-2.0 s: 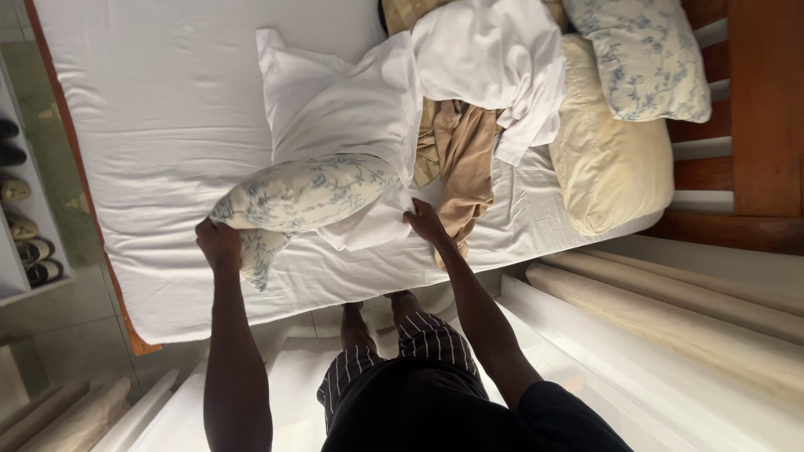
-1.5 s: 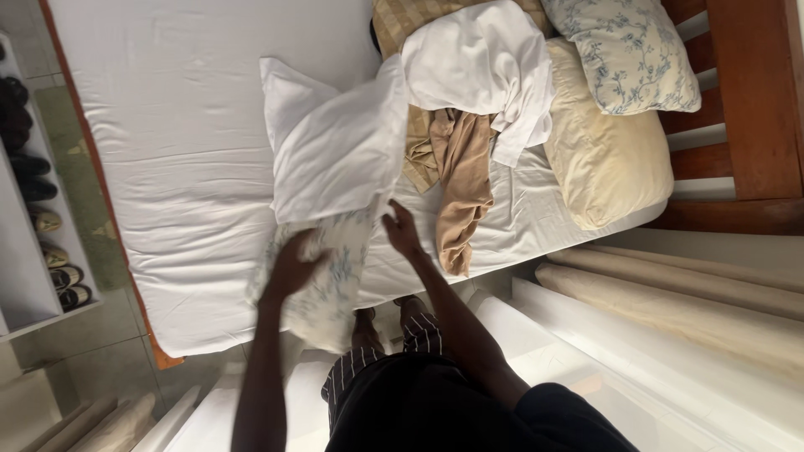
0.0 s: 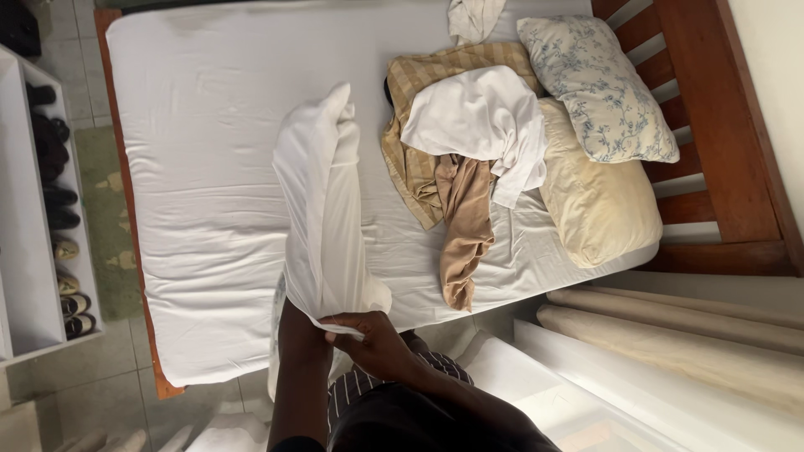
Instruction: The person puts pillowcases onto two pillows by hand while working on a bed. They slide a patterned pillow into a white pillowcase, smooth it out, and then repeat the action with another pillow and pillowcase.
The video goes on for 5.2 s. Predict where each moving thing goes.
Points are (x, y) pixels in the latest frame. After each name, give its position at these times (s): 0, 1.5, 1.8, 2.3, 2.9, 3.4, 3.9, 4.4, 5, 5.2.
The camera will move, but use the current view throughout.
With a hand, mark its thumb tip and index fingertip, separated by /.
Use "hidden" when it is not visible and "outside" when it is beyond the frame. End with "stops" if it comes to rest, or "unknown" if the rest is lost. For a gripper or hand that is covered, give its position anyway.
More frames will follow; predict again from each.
blue floral pillow: (286, 329) (296, 293) (295, 293) (300, 304) (361, 251) (361, 244) (371, 214) (340, 242) (351, 279) (357, 282)
white pillowcase: (322, 207) (354, 202) (355, 199) (348, 204) (356, 183) (360, 183) (346, 164) (358, 185) (357, 202) (353, 206)
left hand: (338, 168)/(331, 152) (378, 280)/(377, 262) (335, 298)/(318, 290) (270, 295)/(247, 306) (342, 283)/(347, 271) (346, 285)/(346, 289) (321, 232)/(289, 231) (283, 284)/(280, 275) (292, 308)/(275, 304) (307, 298)/(300, 297)
right hand: (328, 335)/(319, 321) (399, 266)/(399, 271) (343, 269)/(355, 243) (312, 301)/(316, 265) (372, 247)/(374, 218) (379, 234)/(369, 209) (392, 201)/(387, 177) (357, 240)/(342, 212) (331, 293)/(309, 288) (343, 311)/(324, 302)

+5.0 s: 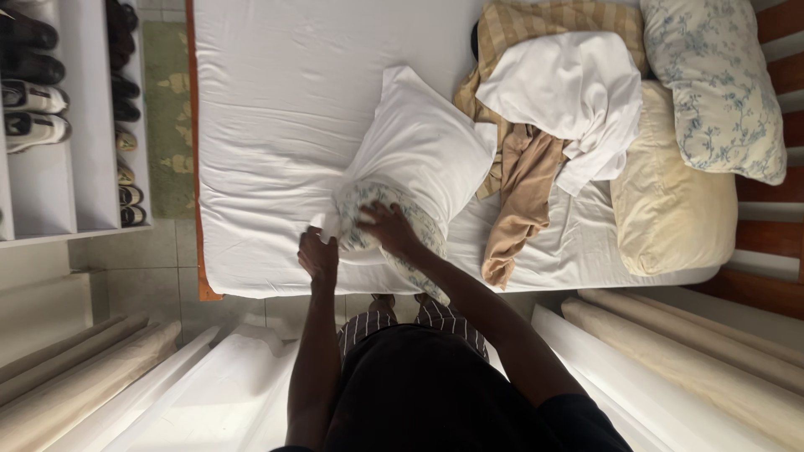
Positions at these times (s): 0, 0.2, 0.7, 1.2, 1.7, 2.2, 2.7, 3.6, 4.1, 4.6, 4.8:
blue floral pillow: (396, 226) (399, 230) (413, 239) (347, 149) (426, 195) (431, 211) (389, 208) (429, 155) (437, 157) (382, 189) (380, 202)
white pillowcase: (421, 151) (416, 153) (426, 142) (454, 112) (484, 159) (481, 158) (477, 179) (470, 124) (476, 95) (440, 186) (431, 194)
left hand: (333, 239)/(318, 231) (349, 233)/(343, 230) (405, 216)/(406, 207) (465, 189)/(462, 176) (404, 190)/(406, 176) (450, 171)/(452, 160) (452, 180)/(459, 176) (390, 152)/(395, 139) (399, 159)/(388, 138) (355, 233)/(337, 219) (345, 253)/(327, 242)
right hand: (373, 234)/(354, 224) (379, 254)/(363, 241) (386, 228)/(394, 188) (439, 159)/(444, 156) (469, 165)/(482, 162) (461, 180)/(485, 173) (437, 208)/(429, 204) (462, 124)/(454, 118) (497, 123)/(491, 106) (357, 236)/(352, 210) (351, 254)/(347, 230)

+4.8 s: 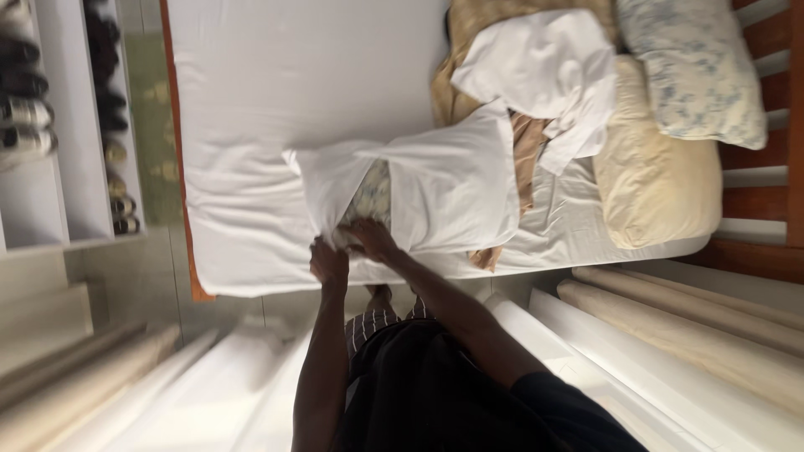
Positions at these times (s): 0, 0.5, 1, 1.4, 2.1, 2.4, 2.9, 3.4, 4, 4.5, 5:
blue floral pillow: (372, 197) (379, 192) (377, 211) (380, 207) (385, 202) (378, 216) (368, 210) (366, 215) hidden hidden hidden
white pillowcase: (421, 186) (412, 191) (410, 200) (412, 194) (401, 196) (403, 206) (399, 198) (398, 201) (376, 187) (356, 190) (362, 198)
left hand: (340, 249)/(322, 240) (336, 256)/(329, 242) (343, 274)/(347, 275) (336, 264)/(338, 270) (321, 274)/(326, 284) (303, 255)/(301, 250) (389, 262)/(377, 229) (384, 240)/(376, 253) (260, 202)/(245, 205) (284, 253)/(251, 248) (258, 269)/(266, 272)
right hand: (346, 250)/(341, 227) (350, 231)/(353, 214) (351, 264)/(351, 260) (342, 252)/(333, 235) (351, 267)/(339, 236) (375, 251)/(386, 221) (378, 234)/(383, 233) (396, 280)/(389, 275) (423, 225)/(444, 225) (390, 249)/(374, 266) (400, 254)/(398, 267)

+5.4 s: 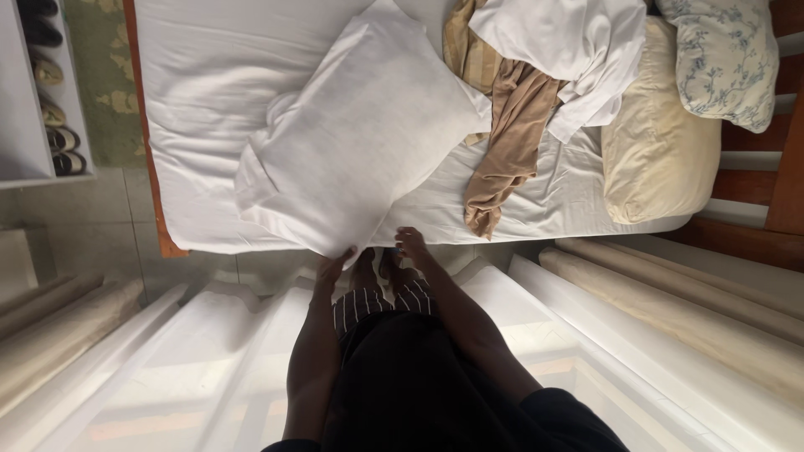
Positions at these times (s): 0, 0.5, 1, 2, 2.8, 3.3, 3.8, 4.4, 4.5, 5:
blue floral pillow: hidden hidden hidden hidden (402, 156) (425, 129) (446, 104) (346, 93) (343, 92) (359, 127)
white pillowcase: (358, 136) (373, 110) (378, 67) (397, 89) (364, 113) (337, 127) (384, 30) (387, 99) (381, 106) (393, 114)
left hand: (357, 247)/(334, 240) (352, 202)/(352, 219) (315, 117)/(308, 133) (372, 79)/(342, 115) (319, 97)/(284, 142) (229, 79)/(242, 106) (324, 150)/(329, 131) (302, 204)/(300, 211) (304, 207)/(288, 212) (331, 162)/(330, 161)
right hand: (397, 223)/(394, 226) (389, 176)/(361, 179) (422, 78)/(416, 87) (392, 112)/(385, 108) (361, 108)/(358, 67) (391, 102)/(387, 73) outside (356, 163)/(352, 144) (351, 150)/(347, 142) (358, 195)/(359, 190)

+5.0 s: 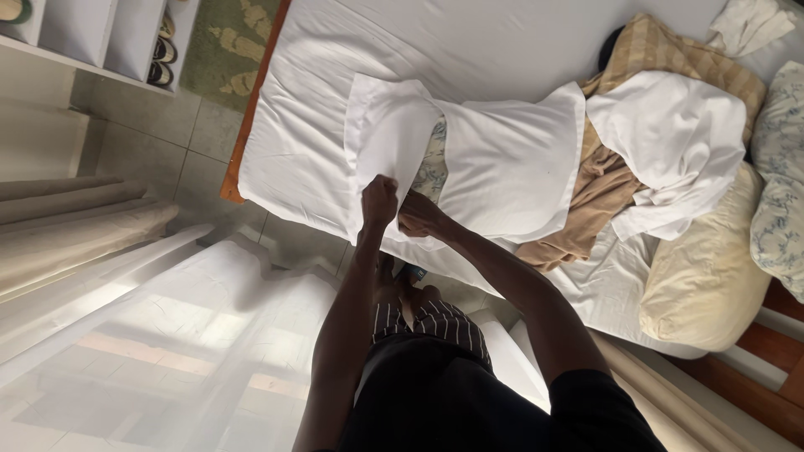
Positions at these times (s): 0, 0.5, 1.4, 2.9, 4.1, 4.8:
blue floral pillow: (432, 163) (444, 145) (457, 155) hidden hidden hidden
white pillowcase: (467, 163) (467, 148) (464, 152) (414, 80) (422, 116) (429, 87)
left hand: (392, 183)/(391, 181) (485, 196)/(483, 199) (446, 172)/(438, 160) (457, 83)/(445, 53) (339, 192)/(316, 198) (397, 127)/(385, 101)
right hand: (402, 221)/(405, 216) (404, 210)/(404, 198) (433, 166)/(417, 152) (481, 141)/(483, 139) (480, 217)/(466, 232) (484, 155)/(481, 143)

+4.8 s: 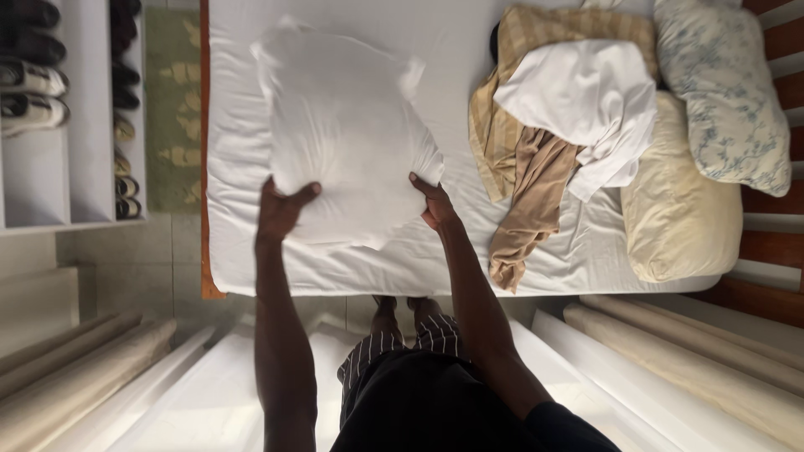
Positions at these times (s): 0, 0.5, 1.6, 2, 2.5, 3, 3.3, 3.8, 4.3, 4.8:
white pillowcase: (348, 138) (312, 87) stops
white pillowcase: (582, 103) (582, 103) (582, 103) (582, 103) (585, 108) (558, 154) (528, 184) (540, 138) (580, 53) (512, 161)
left hand: (319, 188)/(304, 170) (297, 207)/(263, 195) (584, 254)/(581, 231) (582, 248)/(578, 227) (578, 203)/(571, 198) (517, 236)/(514, 228) (456, 250)/(456, 241) (476, 113)/(469, 115) (478, 94)/(479, 90) (433, 232)/(420, 235)
right hand: (411, 179)/(409, 168) (419, 189)/(455, 176) (596, 218)/(597, 214) (603, 179)/(597, 177) (602, 208)/(594, 204) (595, 214)/(572, 193) (579, 227)/(553, 215) (754, 166)/(721, 147) outside (637, 231)/(619, 219)

